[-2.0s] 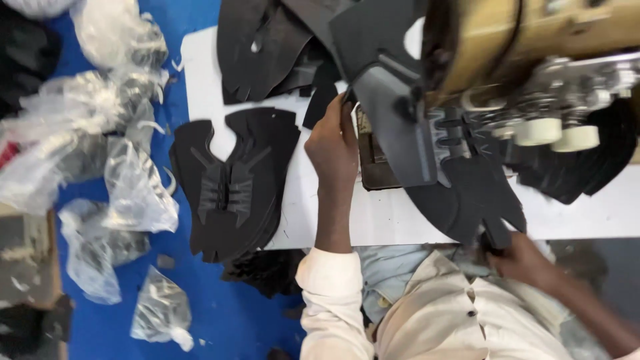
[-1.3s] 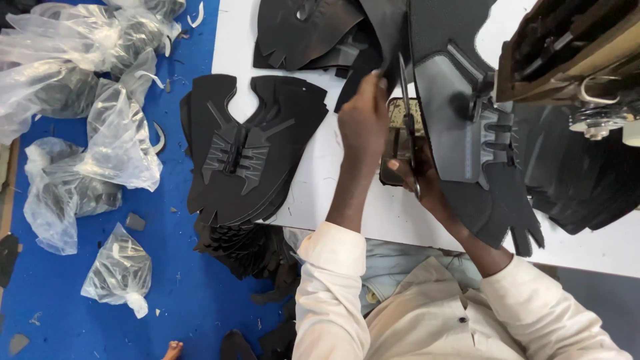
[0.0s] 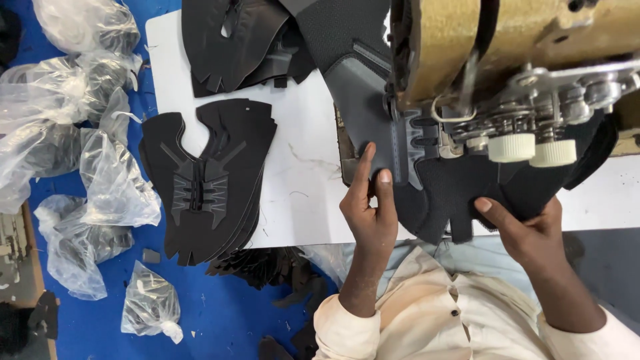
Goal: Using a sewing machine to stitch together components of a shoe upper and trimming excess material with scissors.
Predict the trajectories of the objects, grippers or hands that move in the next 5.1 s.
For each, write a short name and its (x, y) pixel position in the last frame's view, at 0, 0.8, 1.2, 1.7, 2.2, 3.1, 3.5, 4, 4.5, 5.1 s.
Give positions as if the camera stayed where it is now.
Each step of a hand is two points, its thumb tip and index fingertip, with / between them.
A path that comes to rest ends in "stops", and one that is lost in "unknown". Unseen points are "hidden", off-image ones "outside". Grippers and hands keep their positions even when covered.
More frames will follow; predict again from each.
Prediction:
black-handled scissors: hidden (442, 192) (442, 192) (442, 192) (417, 185) (457, 203) stops
black shoe upper with gray panel: (415, 135) (398, 100) (384, 77) (380, 57) (377, 75) stops
black shoe upper with lace pattern: (199, 185) (199, 185) (199, 185) (199, 185) (199, 185) (324, 208) (359, 264) (383, 253) (367, 252) (363, 245)
left hand: (387, 173)/(370, 146) (378, 132)/(375, 109) (378, 115)/(383, 91) (383, 105)/(390, 87) (345, 135)/(336, 111) (353, 279)/(311, 230) (347, 255)/(300, 246) (326, 250)/(334, 245) (332, 249)/(331, 237) (340, 262)/(335, 244)
right hand: (482, 205)/(488, 198) (479, 162)/(490, 150) (479, 154)/(486, 143) (496, 130)/(498, 120) (433, 206)/(432, 181) (519, 106)/(517, 95) unknown

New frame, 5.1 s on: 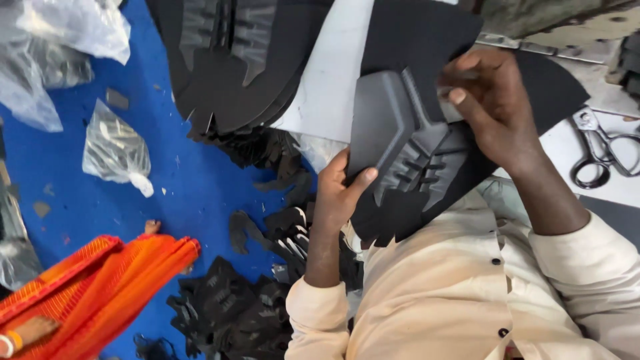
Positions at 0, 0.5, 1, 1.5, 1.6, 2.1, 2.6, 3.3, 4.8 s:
black shoe upper with lace pattern: (425, 160) (424, 162) (421, 147) (443, 164) (447, 170) (479, 193) (462, 133) (432, 67) (501, 167)
gray side panel piece: (382, 122) (384, 126) (383, 132) (412, 164) (418, 173) (460, 181) (498, 90) (480, 25) (492, 91)
left hand: (374, 170)/(370, 146) (375, 178)/(373, 151) (365, 134)/(360, 131) (383, 156)/(372, 145) (392, 162)/(380, 150) (461, 177)/(476, 137) (562, 78)/(601, 54) outside (544, 92)/(553, 34)
right hand: (453, 94)/(467, 68) (416, 134)/(429, 69) (407, 150)/(438, 95) (490, 182)/(511, 116) (511, 182)/(541, 121) (519, 180)/(520, 154) (600, 129)/(611, 86) (534, 131)/(562, 55) (560, 145)/(570, 127)

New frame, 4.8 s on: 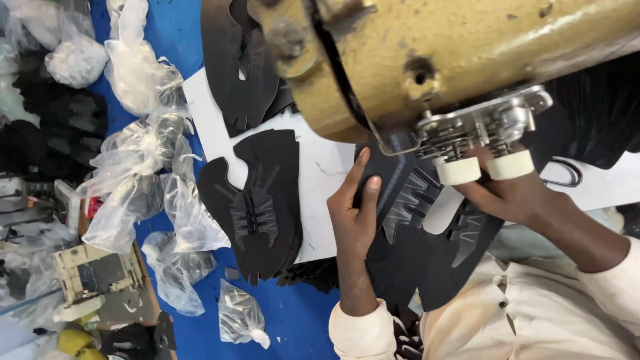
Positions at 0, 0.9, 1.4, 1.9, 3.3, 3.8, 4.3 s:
black-handled scissors: (560, 173) (560, 173) (560, 173) (560, 173) (358, 133) (377, 114) (469, 195)
black shoe upper with gray panel: (298, 100) (298, 100) (298, 100) (298, 100) (278, 98) (277, 99) (210, 110)
black shoe upper with lace pattern: (430, 215) (423, 201) (414, 165) (411, 165) (433, 114) stops
gray side panel piece: (390, 175) (371, 167) (343, 125) (337, 124) (360, 140) stops
left hand: (378, 178)/(365, 152) (369, 159)/(359, 145) (381, 150)/(342, 128) (386, 145)/(337, 129) (335, 98)/(322, 82) (331, 101)/(318, 83) (246, 91)/(254, 76)
right hand: (459, 182)/(457, 167) (453, 156)/(453, 135) (494, 87)/(491, 65) (502, 32)/(507, 4) (372, 181)/(376, 137) (388, 153)/(393, 138) (466, 202)/(481, 191)

